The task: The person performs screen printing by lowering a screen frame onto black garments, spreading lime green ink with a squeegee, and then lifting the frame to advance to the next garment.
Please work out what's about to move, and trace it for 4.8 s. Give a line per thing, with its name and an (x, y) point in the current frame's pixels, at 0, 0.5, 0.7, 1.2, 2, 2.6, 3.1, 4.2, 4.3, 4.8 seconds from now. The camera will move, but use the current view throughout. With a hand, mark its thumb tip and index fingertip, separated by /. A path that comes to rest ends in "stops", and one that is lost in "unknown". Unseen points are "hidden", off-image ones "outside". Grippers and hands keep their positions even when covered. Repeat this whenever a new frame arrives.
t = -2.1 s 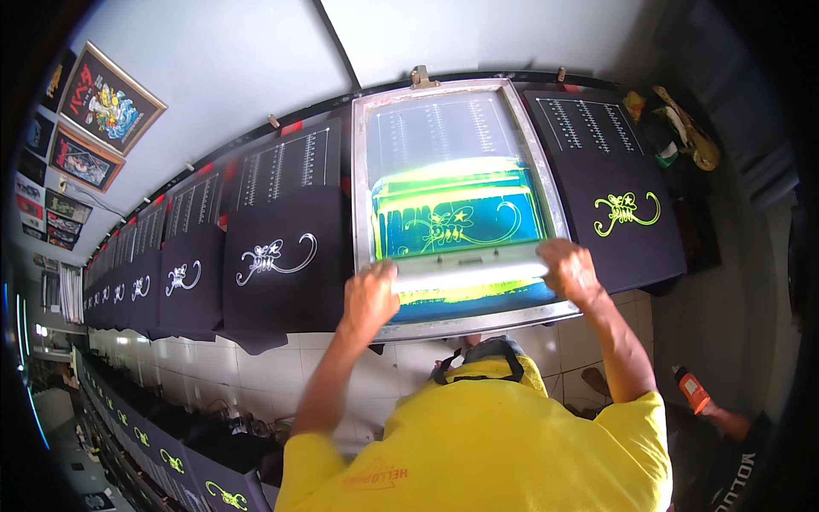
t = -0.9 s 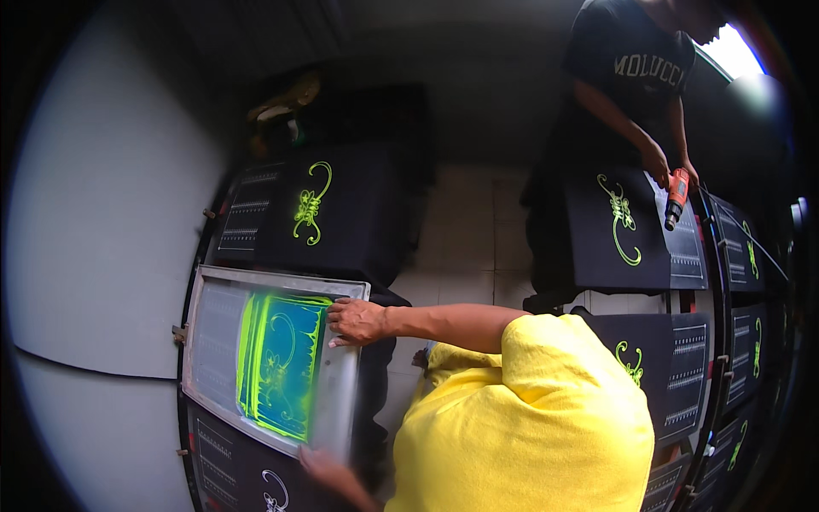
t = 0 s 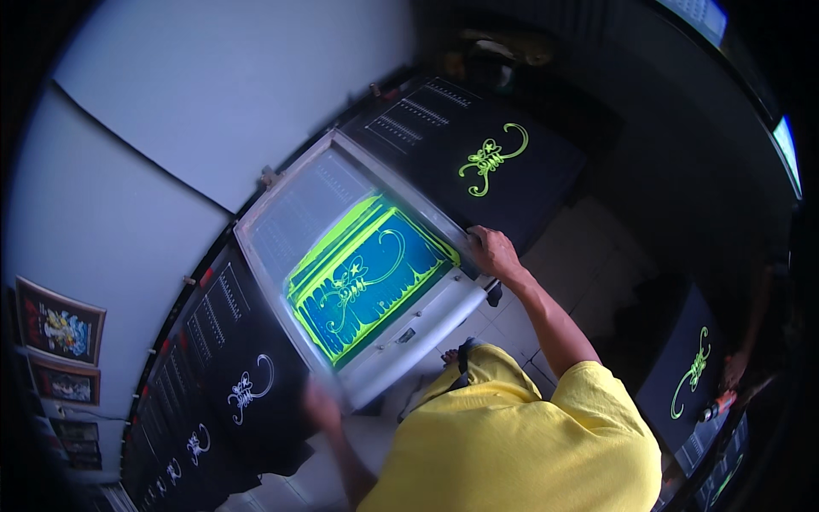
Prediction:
aluminum screen printing frame: (354, 260) (353, 258) (353, 259) (354, 261) (342, 271) stops
left hand: (317, 382)/(311, 374) (320, 380)/(323, 379) (319, 380)/(327, 383) (315, 374)/(323, 375) (308, 386)/(311, 388) (313, 383)/(316, 385) (315, 377)/(317, 380) (312, 377)/(319, 386) (314, 376)/(318, 385) (319, 387)/(327, 385)
right hand: (474, 240)/(471, 231) (469, 231)/(467, 230) (466, 230)/(467, 233) (469, 226)/(476, 232) (443, 243)/(445, 247) (442, 241)/(445, 246) (444, 239)/(446, 244) (444, 240)/(447, 246) (442, 241)/(447, 246) (429, 268)/(424, 254)

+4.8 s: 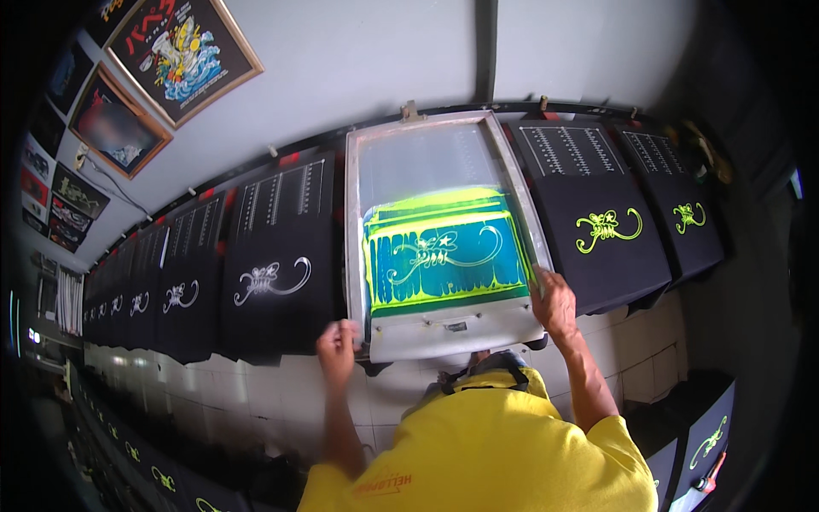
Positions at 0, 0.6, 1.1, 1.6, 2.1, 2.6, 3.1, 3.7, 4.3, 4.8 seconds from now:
metal-handled squeegee: (456, 330) (447, 312) (441, 219) (441, 214) (462, 318) (460, 331) (462, 332) (462, 332) (461, 324) (456, 301)
left hand: (349, 325)/(357, 327) (457, 350)/(469, 354) (460, 351)/(465, 366) (463, 350)/(463, 365) (466, 356)/(464, 366) (445, 368)/(446, 374) (351, 325)/(349, 319) (350, 325)/(346, 320) (387, 358)/(402, 333) (380, 317)/(384, 304)
right hand: (532, 287)/(536, 270) (485, 307)/(480, 302) (472, 222)/(471, 212) (468, 217)/(464, 207) (488, 328)/(485, 314) (488, 347)/(491, 314) (556, 273)/(558, 263) (558, 270)/(555, 265) (537, 331)/(521, 306) (534, 289)/(530, 284)

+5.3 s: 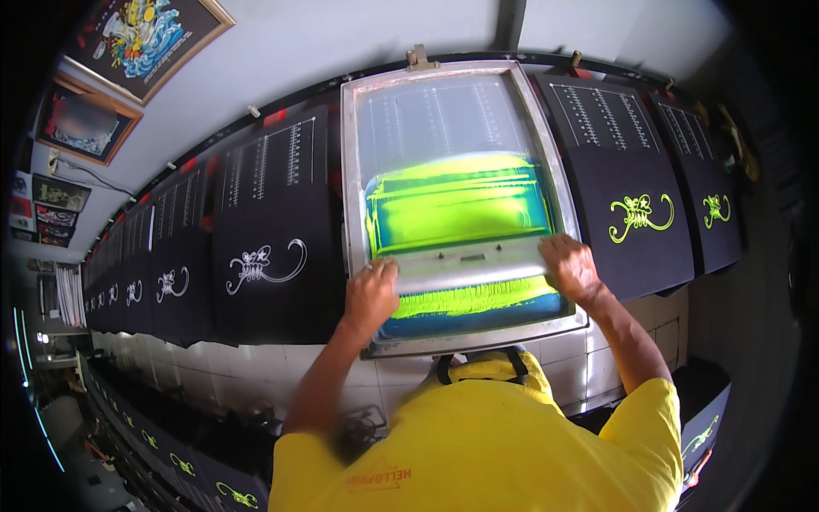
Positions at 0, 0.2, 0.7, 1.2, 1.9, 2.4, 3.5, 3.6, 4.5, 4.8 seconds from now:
aluminum screen printing frame: (456, 202) (456, 202) (456, 202) (456, 202) (456, 202) (456, 202) (451, 204) (453, 203) (452, 211) (374, 204)
metal-handled squeegee: (470, 264) (458, 212) (468, 282) (467, 277) (456, 220) (473, 308) (289, 394) stops
left hand: (386, 279)/(393, 267) (378, 231)/(383, 223) (379, 301)/(387, 286) (383, 292)/(391, 280) (370, 240)/(376, 227) (393, 340)/(401, 317) (388, 324)/(352, 301) (392, 325)/(353, 301) (371, 327)/(349, 304) (297, 361)/(269, 336)
right hand: (551, 263)/(547, 252) (541, 213)/(537, 203) (556, 277)/(548, 265) (550, 272)/(544, 262) (543, 212)/(538, 206) (542, 322)/(544, 301) (550, 292)/(587, 263) (547, 298)/(587, 263) (541, 312)/(583, 271) (485, 333)/(536, 272)

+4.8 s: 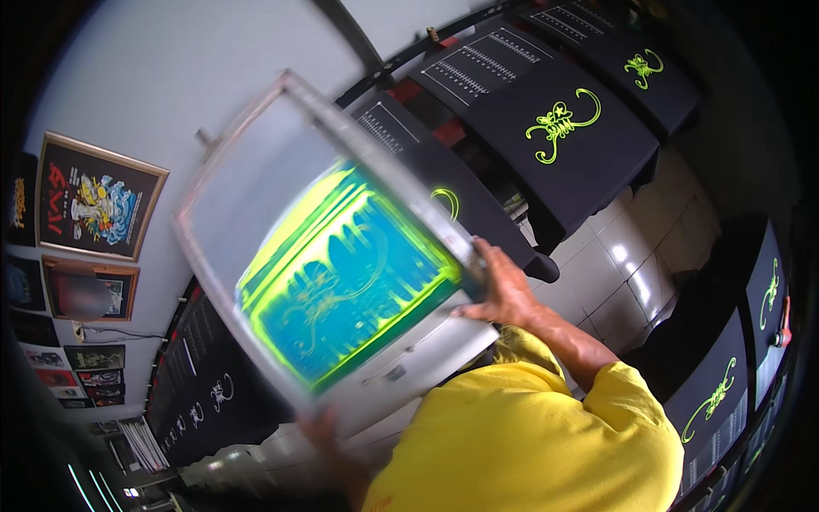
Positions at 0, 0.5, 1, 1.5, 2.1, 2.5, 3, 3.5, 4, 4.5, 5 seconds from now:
aluminum screen printing frame: (326, 256) (286, 374) (297, 375) (265, 399) (264, 438) (264, 409) (271, 371) (282, 343) (294, 305) (324, 247) (375, 131)
left hand: (331, 409)/(303, 398) (338, 491)/(315, 492) (339, 487)/(324, 483) (310, 490)/(296, 488) outside/(319, 509) (313, 490)/(301, 486) (297, 462)/(285, 459) (297, 443)/(282, 435) (291, 423)/(273, 409) (298, 391)/(271, 371) (290, 342)/(249, 295)
right hand: (460, 316)/(479, 239) (388, 372)/(375, 306) (389, 377)/(380, 313) (337, 413)/(326, 357) (314, 442)/(299, 394) (322, 423)/(311, 374) (344, 400)/(347, 343) (371, 378)/(379, 318) (394, 364)/(412, 303) (453, 364)/(501, 302) (515, 412)/(629, 384)

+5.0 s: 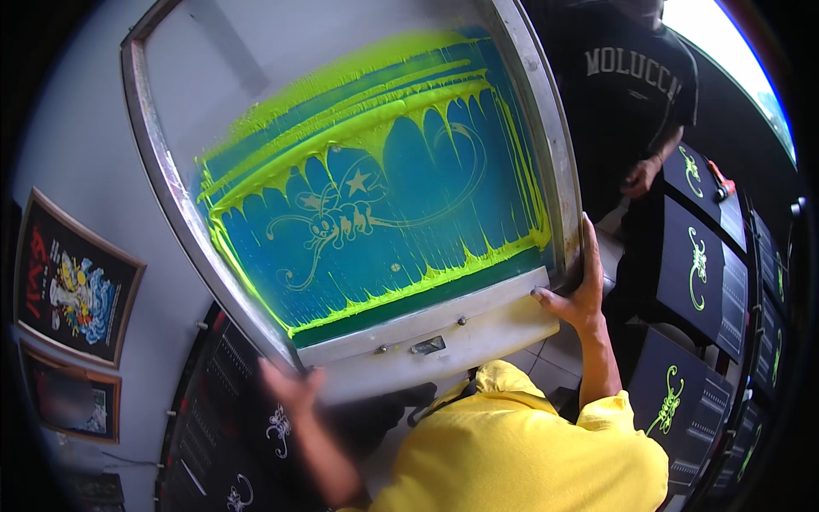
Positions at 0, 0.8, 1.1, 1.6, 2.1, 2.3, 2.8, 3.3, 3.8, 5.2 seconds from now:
aluminum screen printing frame: (358, 160) (388, 65) (393, 48) (395, 49) (395, 51) (395, 52) stops
left hand: (318, 367)/(263, 345) (292, 319)/(233, 268) (286, 312)/(227, 261) (284, 311)/(219, 261) (284, 314)/(221, 260) (286, 314)/(221, 260) (287, 314)/(222, 264) stops
right hand: (533, 292)/(583, 217) (588, 279)/(679, 205) (593, 269)/(685, 202) (591, 265)/(683, 200) (591, 265)/(679, 199) stops

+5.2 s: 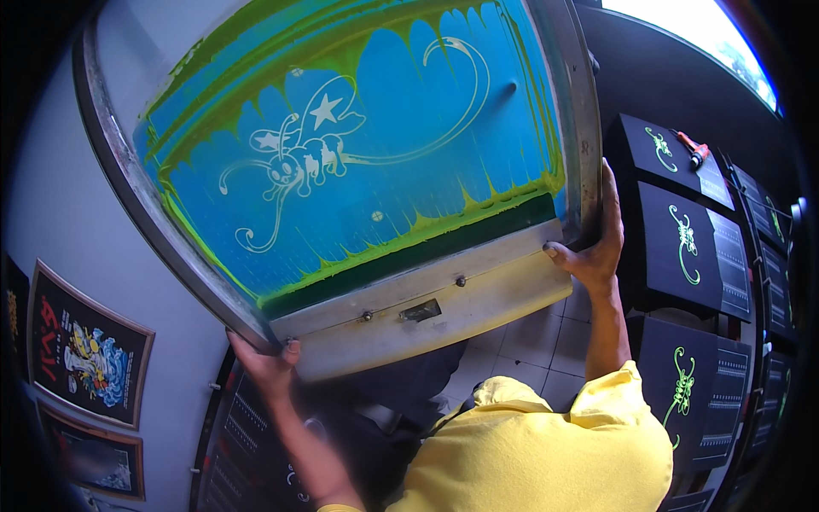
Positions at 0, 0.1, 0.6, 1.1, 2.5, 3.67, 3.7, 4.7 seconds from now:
aluminum screen printing frame: (349, 118) (347, 115) (349, 116) (347, 118) (341, 94) (345, 100) (345, 100) (350, 95)
right hand: (545, 246)/(604, 165) (545, 245)/(605, 164) (546, 244)/(604, 163) (545, 241)/(602, 161) (541, 216)/(595, 139) (541, 225)/(597, 149) (542, 226)/(597, 148) (551, 224)/(606, 150)

